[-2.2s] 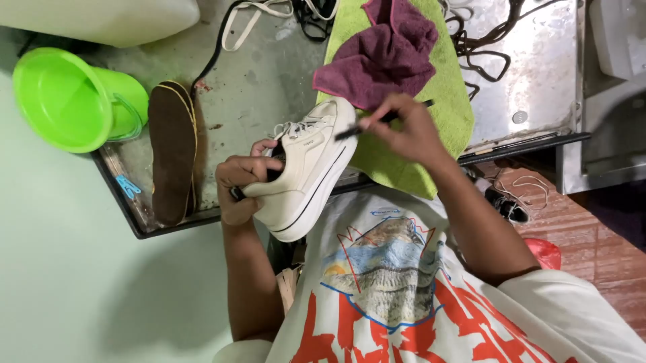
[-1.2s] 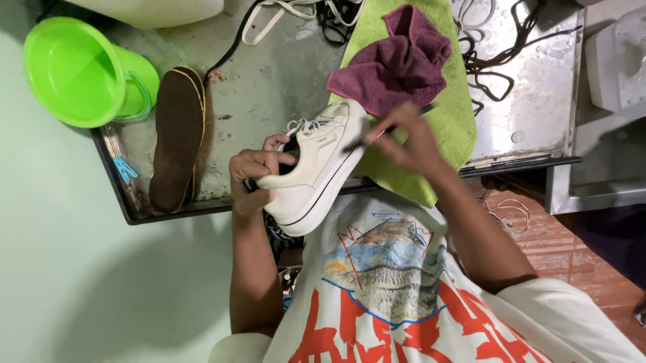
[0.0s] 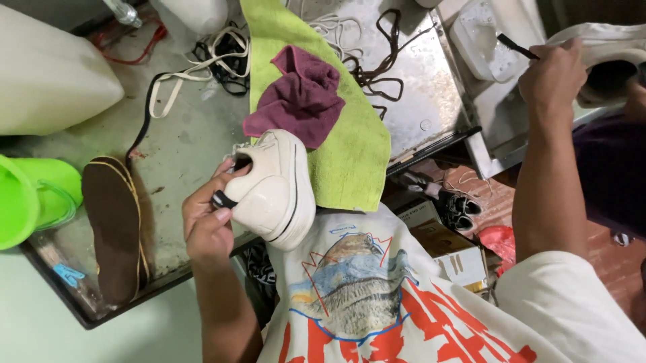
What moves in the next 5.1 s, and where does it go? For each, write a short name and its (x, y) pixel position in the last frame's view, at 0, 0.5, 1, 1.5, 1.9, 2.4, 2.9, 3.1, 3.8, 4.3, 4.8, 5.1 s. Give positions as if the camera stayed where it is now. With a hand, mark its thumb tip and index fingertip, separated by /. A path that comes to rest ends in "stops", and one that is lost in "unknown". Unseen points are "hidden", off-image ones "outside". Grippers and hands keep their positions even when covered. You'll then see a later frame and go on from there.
white sneaker: (271, 186) (283, 182) (284, 185) (284, 187) (289, 184) (289, 181) (290, 185) (287, 185) (280, 185) (279, 186) (287, 183) (288, 182)
black toothbrush-style brush: (530, 53) (509, 36) (320, 161) (326, 154) (338, 167) (342, 151) (339, 157) (335, 170) (310, 185) (319, 175) stops
left hand: (228, 213)/(245, 182) (249, 196)/(272, 152) (256, 198)/(265, 206) (292, 211)/(276, 210) (307, 211)/(283, 197) (309, 202)/(286, 187) (308, 205)/(283, 197) (302, 209)/(284, 198) (283, 226)/(254, 230) (276, 226)/(250, 229) (291, 228)/(261, 234) (293, 225)/(265, 233)
right hand: (539, 62)/(533, 46) (519, 53)/(513, 41) (317, 166)/(320, 151) (327, 160)/(325, 150) (335, 176)/(325, 163) (344, 166)/(338, 149) (333, 165)/(327, 151) (338, 173)/(334, 159) (317, 182)/(312, 175) (322, 174)/(316, 167) (326, 173)/(322, 165) (323, 174)/(321, 165)

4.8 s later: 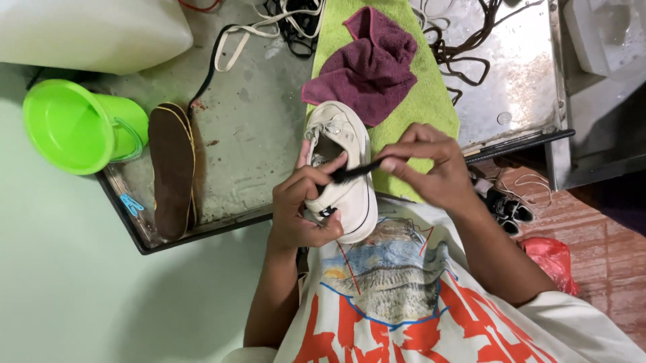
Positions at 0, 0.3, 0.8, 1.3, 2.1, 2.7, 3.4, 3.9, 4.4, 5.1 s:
white sneaker: (342, 166) (343, 166) (343, 166) (344, 166) (339, 168) (340, 169) (320, 174) (308, 171) (301, 166) (249, 142)
black toothbrush-style brush: (376, 164) (377, 164) (389, 155) (386, 160) (378, 176) (382, 165) (372, 150) (332, 172) (331, 174) (436, 126)
left hand: (338, 212)/(308, 213) (341, 210)/(312, 213) (345, 209)/(317, 211) (345, 212)/(320, 212) (342, 210)/(317, 212) (337, 209)/(312, 210) (312, 214)/(283, 215) (290, 207)/(264, 212) (275, 208)/(263, 199) (243, 184)/(239, 185)
right hand: (383, 161)/(381, 152) (381, 163)/(381, 153) (387, 164)/(391, 153) (380, 170)/(382, 158) (370, 184)/(374, 170) (375, 175)/(378, 165) (371, 156)/(373, 148) (340, 171)/(336, 161) (339, 172)/(337, 162) (432, 130)/(434, 122)

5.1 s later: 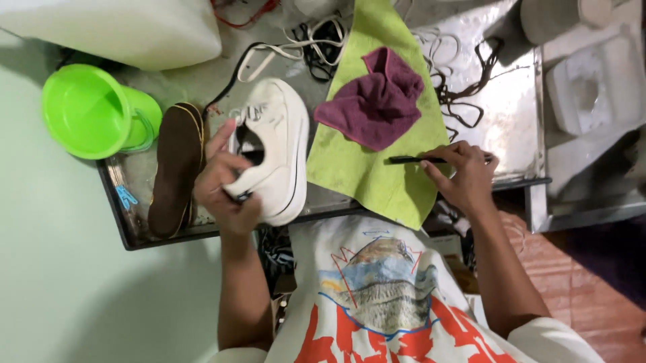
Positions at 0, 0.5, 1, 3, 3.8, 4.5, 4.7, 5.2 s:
white sneaker: (270, 149) (263, 139) (258, 143) (265, 143) (244, 134) (266, 133) (252, 132) (254, 127)
black toothbrush-style brush: (432, 159) (420, 151) stops
purple cloth: (373, 101) (372, 109) (339, 118) (247, 116) (253, 145) (264, 193) (249, 189) (248, 170)
left hand: (259, 187)/(252, 188) (289, 210)/(278, 191) (287, 203)/(287, 195) (292, 183)/(266, 179) (274, 188)/(273, 170) (276, 163)/(272, 184) (261, 168)/(270, 162) (271, 171)/(279, 166)
right hand: (428, 163)/(430, 156) (395, 127)/(427, 96) (395, 105)/(392, 102) (248, 118)/(234, 85) (276, 173)/(250, 138) (280, 232)/(265, 195) (264, 224)/(244, 186) (264, 197)/(237, 171)

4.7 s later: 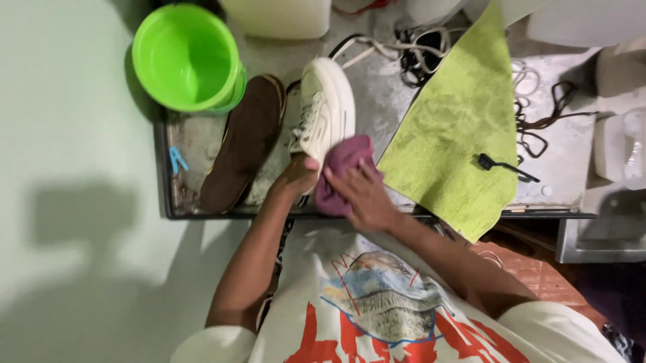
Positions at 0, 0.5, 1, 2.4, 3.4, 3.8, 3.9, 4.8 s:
white sneaker: (324, 119) (321, 115) (318, 123) (311, 118) (324, 156) (325, 154) (328, 158) (311, 160)
purple cloth: (344, 173) (348, 154) (347, 104) (355, 129) (430, 152) (404, 134) (397, 132) (364, 157)
left hand: (333, 157)/(327, 154) (336, 162)/(331, 160) (338, 158)/(331, 152) (322, 168)/(313, 152) (253, 157)/(316, 118) (255, 176)/(312, 132) (263, 179)/(316, 135) (247, 177)/(289, 143)
right hand: (341, 213)/(324, 171) (343, 186)/(322, 154) (334, 106)/(320, 71) (345, 118)/(336, 84) (451, 171)/(449, 163) (392, 159)/(422, 136) (367, 169)/(398, 150) (344, 205)/(341, 181)

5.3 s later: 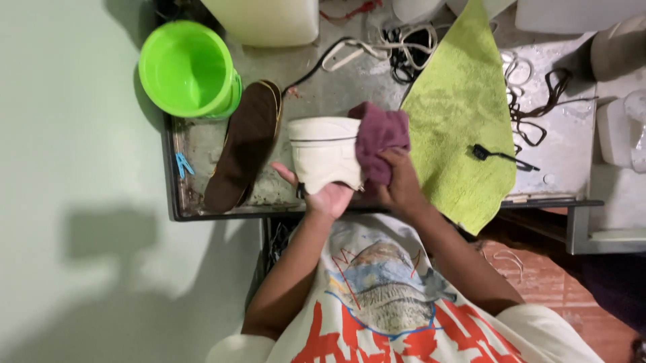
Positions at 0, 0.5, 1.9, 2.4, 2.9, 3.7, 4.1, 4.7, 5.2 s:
white sneaker: (333, 151) (324, 169) (313, 162) (304, 155) (304, 163) (315, 157) (307, 142) (310, 119) (315, 121)
purple cloth: (381, 141) (357, 138) (328, 127) (416, 129) (356, 144) (378, 134) (421, 127) stops
left hand: (273, 177)/(311, 135) (284, 174)/(320, 131) (260, 177)/(309, 128) (244, 188)/(282, 152) (243, 196)/(285, 149) (251, 190)/(293, 149) (251, 189)/(284, 162) (294, 129)/(279, 147) (303, 96)/(302, 134)
right hand: (377, 177)/(380, 153) (336, 184)/(335, 156) (365, 167)/(363, 148) (433, 144)/(427, 135) (352, 170)/(345, 154) (400, 136)/(400, 129) (470, 138)/(487, 118) (502, 156)/(506, 140) (506, 157)/(510, 148)

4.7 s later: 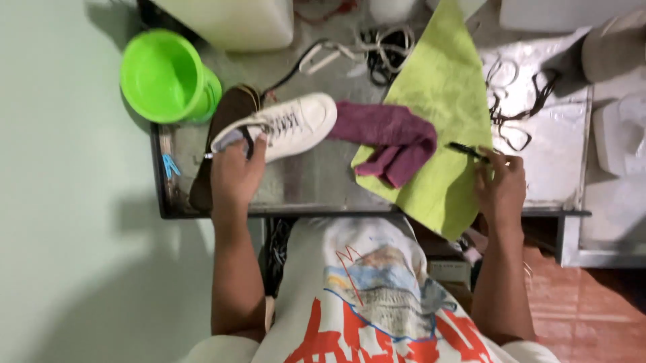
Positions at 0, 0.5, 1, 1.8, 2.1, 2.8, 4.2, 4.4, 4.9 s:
white sneaker: (280, 127) (282, 129) (298, 124) (322, 133) (322, 136) (319, 157) (325, 162) stops
black toothbrush-style brush: (482, 157) (489, 163) (509, 157) outside (642, 157) (350, 170) (358, 138) (356, 150) (353, 145)
left hand: (261, 138)/(251, 154) (265, 107)/(272, 142) (264, 132)/(284, 124) (297, 131)/(296, 132) (299, 135)/(301, 132) (316, 146)/(317, 161) (310, 138)/(320, 149) (302, 140)/(319, 147) (293, 134)/(315, 147)
right hand: (481, 165)/(485, 149) (487, 167)/(491, 157) (516, 168)/(517, 160) outside outside (350, 170)/(356, 166) (349, 143)/(356, 137) (348, 152)/(356, 147) (345, 154)/(350, 150)

